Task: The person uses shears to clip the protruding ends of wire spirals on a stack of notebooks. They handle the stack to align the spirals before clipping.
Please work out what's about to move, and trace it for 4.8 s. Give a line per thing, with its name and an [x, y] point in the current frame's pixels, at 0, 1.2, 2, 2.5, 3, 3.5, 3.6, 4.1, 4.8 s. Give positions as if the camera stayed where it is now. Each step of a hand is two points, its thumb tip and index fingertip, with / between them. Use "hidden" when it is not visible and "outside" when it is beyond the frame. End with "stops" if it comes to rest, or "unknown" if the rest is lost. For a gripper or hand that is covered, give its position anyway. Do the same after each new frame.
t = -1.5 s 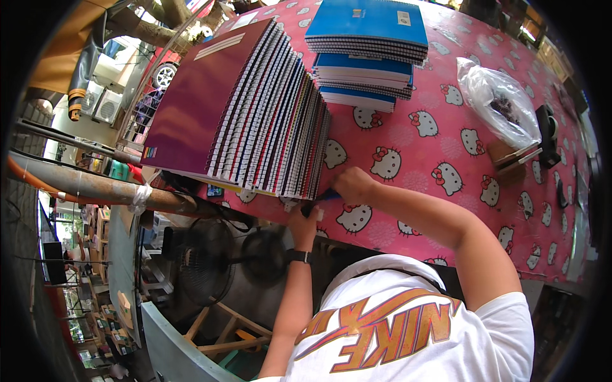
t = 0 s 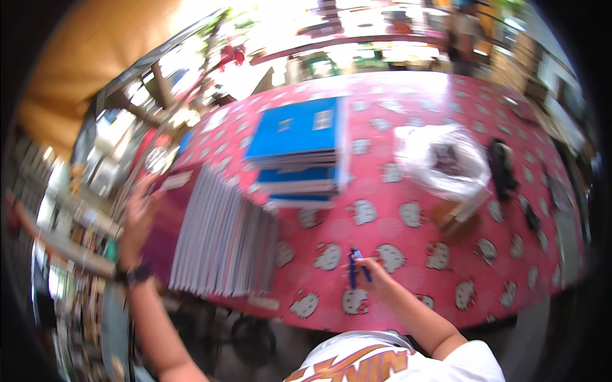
blue-handled wire shears: [357, 265] [205, 288] [207, 288] [215, 295] [211, 294] [220, 295] stops
left hand: [163, 191]/[162, 173] [144, 262]/[162, 257] [146, 266]/[161, 259] [146, 266]/[160, 258] [145, 267]/[160, 259] [144, 269]/[159, 260] stops
right hand: [357, 260]/[347, 262] [218, 294]/[193, 278] [221, 292]/[198, 277] [223, 304]/[205, 282] [216, 306]/[202, 284] [226, 305]/[208, 281] [227, 304]/[207, 282] [220, 302]/[206, 290] [223, 309]/[208, 284]

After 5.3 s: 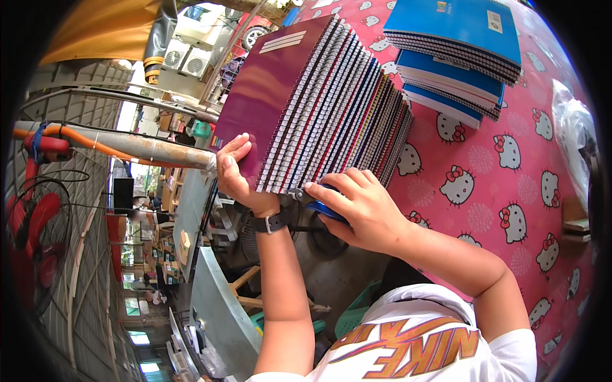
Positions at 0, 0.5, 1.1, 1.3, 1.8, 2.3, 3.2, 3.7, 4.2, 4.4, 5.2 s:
blue-handled wire shears: [321, 207] [327, 207] [329, 208] [327, 209] [331, 207] [337, 210] [344, 205] [346, 203] [344, 206] [344, 206] [343, 191]
right hand: [332, 216]/[314, 185] [335, 219]/[315, 185] [336, 216]/[316, 186] [330, 217]/[315, 192] [341, 213]/[322, 190] [342, 218]/[326, 190] [350, 213]/[335, 192] [344, 217]/[337, 201] [341, 211]/[334, 206] [341, 212]/[335, 203] [351, 208]/[340, 190]

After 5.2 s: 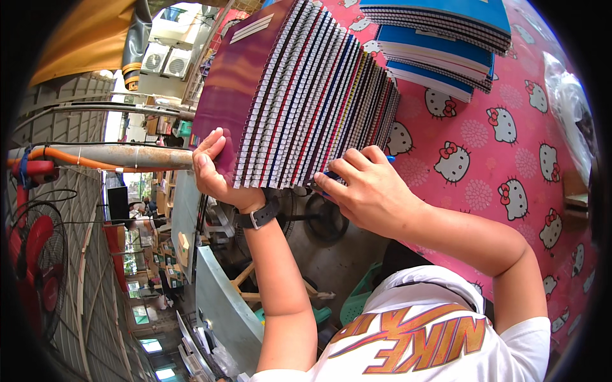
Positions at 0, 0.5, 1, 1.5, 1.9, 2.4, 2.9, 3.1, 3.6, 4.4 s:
blue-handled wire shears: [330, 178] [330, 179] [330, 178] [342, 201] [377, 193] [344, 194] [339, 196] [342, 198] [347, 195] [349, 197]
right hand: [341, 195]/[327, 176] [341, 194]/[327, 176] [340, 196]/[325, 177] [330, 193]/[326, 195] [381, 172]/[361, 181] [355, 210]/[331, 183] [342, 207]/[326, 185] [340, 200]/[335, 198] [352, 202]/[337, 183] [354, 200]/[340, 187]

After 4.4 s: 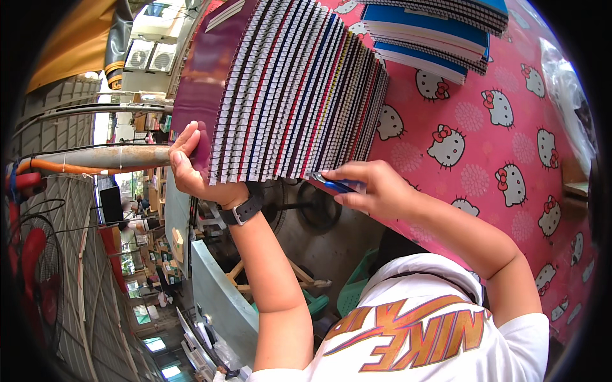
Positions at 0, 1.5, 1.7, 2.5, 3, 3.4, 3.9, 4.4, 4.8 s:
blue-handled wire shears: [338, 185] [346, 180] [356, 194] [346, 175] [351, 186] [362, 190] [352, 172] stops
right hand: [343, 188]/[328, 175] [347, 191]/[335, 177] [346, 187]/[337, 185] [353, 187]/[336, 171] [350, 196]/[339, 175] [353, 190]/[341, 174] [359, 188]/[344, 171] stops

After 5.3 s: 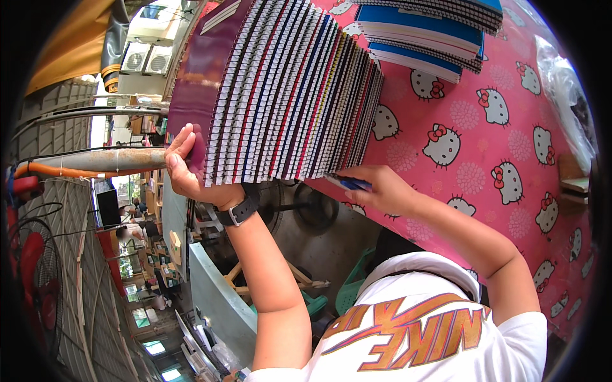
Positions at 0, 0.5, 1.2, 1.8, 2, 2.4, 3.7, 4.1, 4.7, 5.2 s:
blue-handled wire shears: [351, 182] [357, 177] [365, 188] [402, 163] [404, 162] [407, 158] [418, 171] [408, 171] [417, 165] [405, 175]
left hand: [168, 163]/[192, 134] [171, 162]/[194, 134] [172, 159]/[196, 133] [187, 148]/[213, 131] [186, 145]/[213, 129] [181, 145]/[213, 129] [253, 111]/[240, 101] unknown
right hand: [351, 194]/[340, 180] [356, 196]/[342, 177] [353, 181]/[344, 175] [405, 148]/[387, 143] [403, 148]/[385, 143] [406, 143]/[386, 139] [406, 152]/[390, 169] [394, 156]/[382, 173] [406, 137]/[389, 157] [409, 147]/[391, 161]

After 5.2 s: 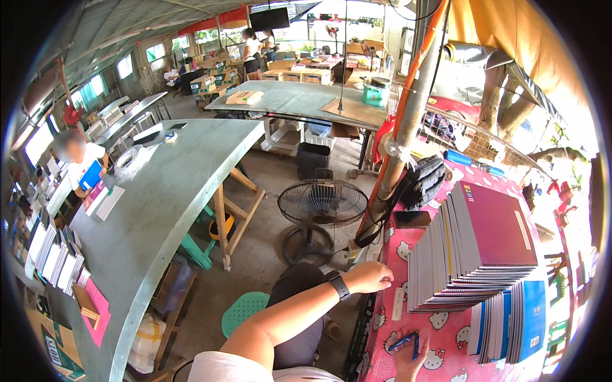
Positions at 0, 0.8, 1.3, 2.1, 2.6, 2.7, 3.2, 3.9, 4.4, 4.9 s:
blue-handled wire shears: [407, 343] [407, 346] [419, 332] [416, 322] [417, 321] [416, 322] [416, 322] [415, 322] [411, 322] [410, 323]
left hand: [390, 286]/[391, 280] [524, 245]/[524, 222] [506, 250]/[506, 229] [475, 221]/[478, 222] stops
right hand: [428, 340]/[416, 331] [413, 345]/[410, 339] [413, 335]/[423, 326] [409, 328]/[426, 316] [409, 326]/[427, 312] [410, 327]/[422, 314] [410, 327]/[426, 315] [408, 327]/[425, 314] [407, 327]/[414, 318] [405, 327]/[420, 316]

